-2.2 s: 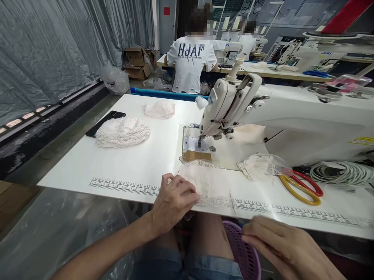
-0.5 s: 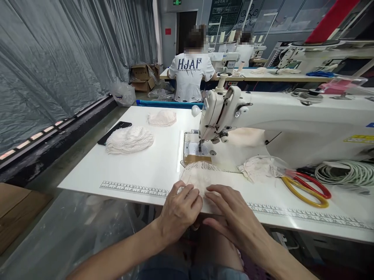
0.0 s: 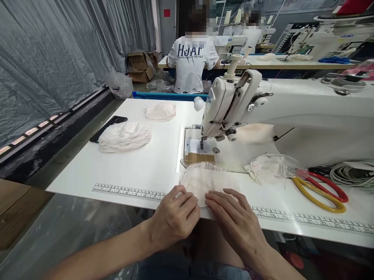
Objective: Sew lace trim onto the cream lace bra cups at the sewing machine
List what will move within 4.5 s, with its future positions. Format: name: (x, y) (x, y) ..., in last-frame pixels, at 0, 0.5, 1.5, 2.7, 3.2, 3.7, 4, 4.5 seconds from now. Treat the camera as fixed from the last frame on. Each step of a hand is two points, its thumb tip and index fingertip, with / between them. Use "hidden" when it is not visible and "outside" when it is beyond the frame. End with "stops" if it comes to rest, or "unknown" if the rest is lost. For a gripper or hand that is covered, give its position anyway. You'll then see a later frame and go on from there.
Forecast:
cream lace bra cup with sheer mesh edge: (203, 182) (205, 185) (210, 186) (201, 157) (198, 144) (197, 141) (198, 138) (201, 145)
left hand: (195, 205)/(198, 208) (197, 204)/(199, 206) (200, 204)/(204, 202) (213, 189)/(202, 169) (208, 168)/(203, 152) (210, 162)/(202, 149) (207, 160)/(203, 149) (200, 156)/(196, 157)
right hand: (217, 208)/(204, 202) (219, 216)/(205, 210) (220, 219)/(206, 212) (215, 149)/(207, 145) unknown

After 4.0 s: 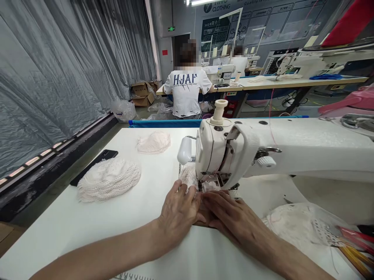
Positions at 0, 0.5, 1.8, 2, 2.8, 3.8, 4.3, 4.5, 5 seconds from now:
cream lace bra cup with sheer mesh edge: (192, 179) (196, 189) (191, 176) (185, 171) hidden hidden hidden hidden outside
crumpled cream lace and mesh fabric: (299, 226) (299, 226) (299, 226) (299, 226) (299, 226) (299, 226) (283, 228) (279, 226) hidden
left hand: (206, 211)/(200, 194) (196, 207)/(191, 207) (184, 178)/(188, 185) (172, 179)/(175, 189) unknown
right hand: (212, 213)/(202, 201) (214, 214)/(206, 210) (213, 207)/(206, 199) (212, 215)/(204, 210) unknown

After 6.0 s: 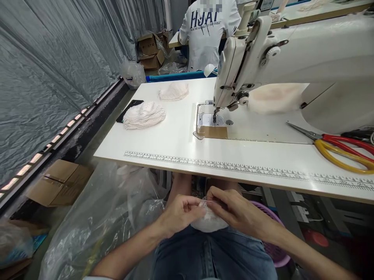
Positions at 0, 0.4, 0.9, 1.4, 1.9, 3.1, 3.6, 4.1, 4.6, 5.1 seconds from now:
cream lace bra cup with sheer mesh edge: (208, 219) (208, 215) (203, 219) (201, 217) (203, 221) (202, 225) (201, 223) (206, 227) (199, 224) (200, 224)
left hand: (210, 209)/(215, 209) (205, 210)/(202, 214) (203, 215)/(202, 217) (198, 228)/(197, 221) (200, 225)/(196, 222) (199, 228)/(199, 225) (198, 228)/(194, 225) (202, 232)/(201, 231) (191, 229)/(189, 227) (188, 232)/(186, 229)
right hand: (209, 202)/(214, 209) (215, 203)/(217, 210) (219, 210)/(207, 204) (211, 223)/(212, 222) (216, 227)/(214, 227) (216, 227)/(214, 230) (214, 226)/(211, 229) (220, 228)/(218, 229) (224, 228)/(219, 224) (221, 226)/(216, 217)

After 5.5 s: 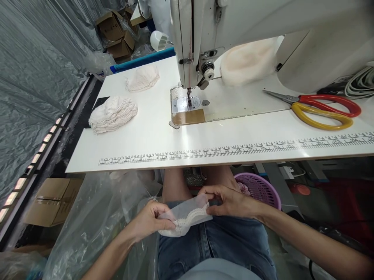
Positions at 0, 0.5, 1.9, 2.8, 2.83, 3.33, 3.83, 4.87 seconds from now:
cream lace bra cup with sheer mesh edge: (187, 215) (188, 218) (187, 210) (191, 208) (191, 208) (194, 212) (196, 211) (196, 215)
left hand: (180, 228)/(176, 225) (182, 227)/(181, 223) (186, 217)/(184, 214) (189, 213)/(187, 211) (189, 213)/(187, 211) (191, 212)/(192, 211) (193, 209)/(193, 212) (194, 211)/(196, 213)
right hand: (206, 212)/(199, 206) (203, 214)/(197, 210) (193, 218)/(197, 218) (195, 213)/(204, 215) (195, 213)/(203, 215) (198, 216)/(208, 219) (198, 219)/(207, 218) (203, 225)/(210, 225)

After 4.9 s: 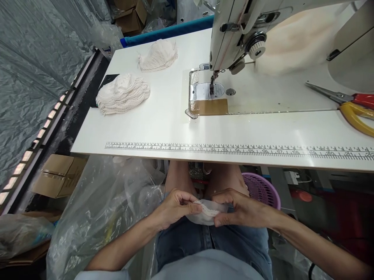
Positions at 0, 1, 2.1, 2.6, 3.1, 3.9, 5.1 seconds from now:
cream lace bra cup with sheer mesh edge: (206, 212) (208, 212) (215, 215) (216, 208) (210, 217) (207, 223) (208, 222)
scissors with red and yellow handles: (349, 103) (349, 103) (349, 103) hidden hidden (260, 229) (255, 226)
left hand: (205, 209)/(205, 209) (208, 207)/(209, 210) (222, 209)/(215, 211) (223, 204)/(217, 202) (212, 217)/(212, 213) (209, 223)/(209, 219) (209, 220)/(208, 217)
right hand: (214, 224)/(219, 224) (208, 215)/(218, 215) (224, 214)/(228, 218) unknown

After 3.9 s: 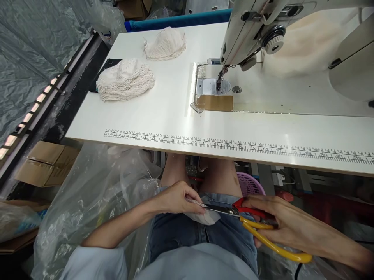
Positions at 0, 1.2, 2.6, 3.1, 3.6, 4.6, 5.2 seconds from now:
cream lace bra cup with sheer mesh edge: (205, 214) (205, 214) (207, 216) (205, 209) (204, 189) (202, 196) (203, 199)
scissors with red and yellow handles: (254, 221) (249, 218) (243, 218) (258, 205) (273, 180) (310, 120) (310, 120)
left hand: (207, 214)/(206, 210) (207, 212)/(205, 208) (213, 216)/(203, 213) (209, 209)/(207, 198) (208, 194)/(205, 193) (197, 189)/(201, 174) (184, 190)/(191, 198)
right hand: (250, 232)/(236, 209) (247, 228)/(239, 216) (238, 222)/(232, 212) (245, 210)/(247, 205) unknown

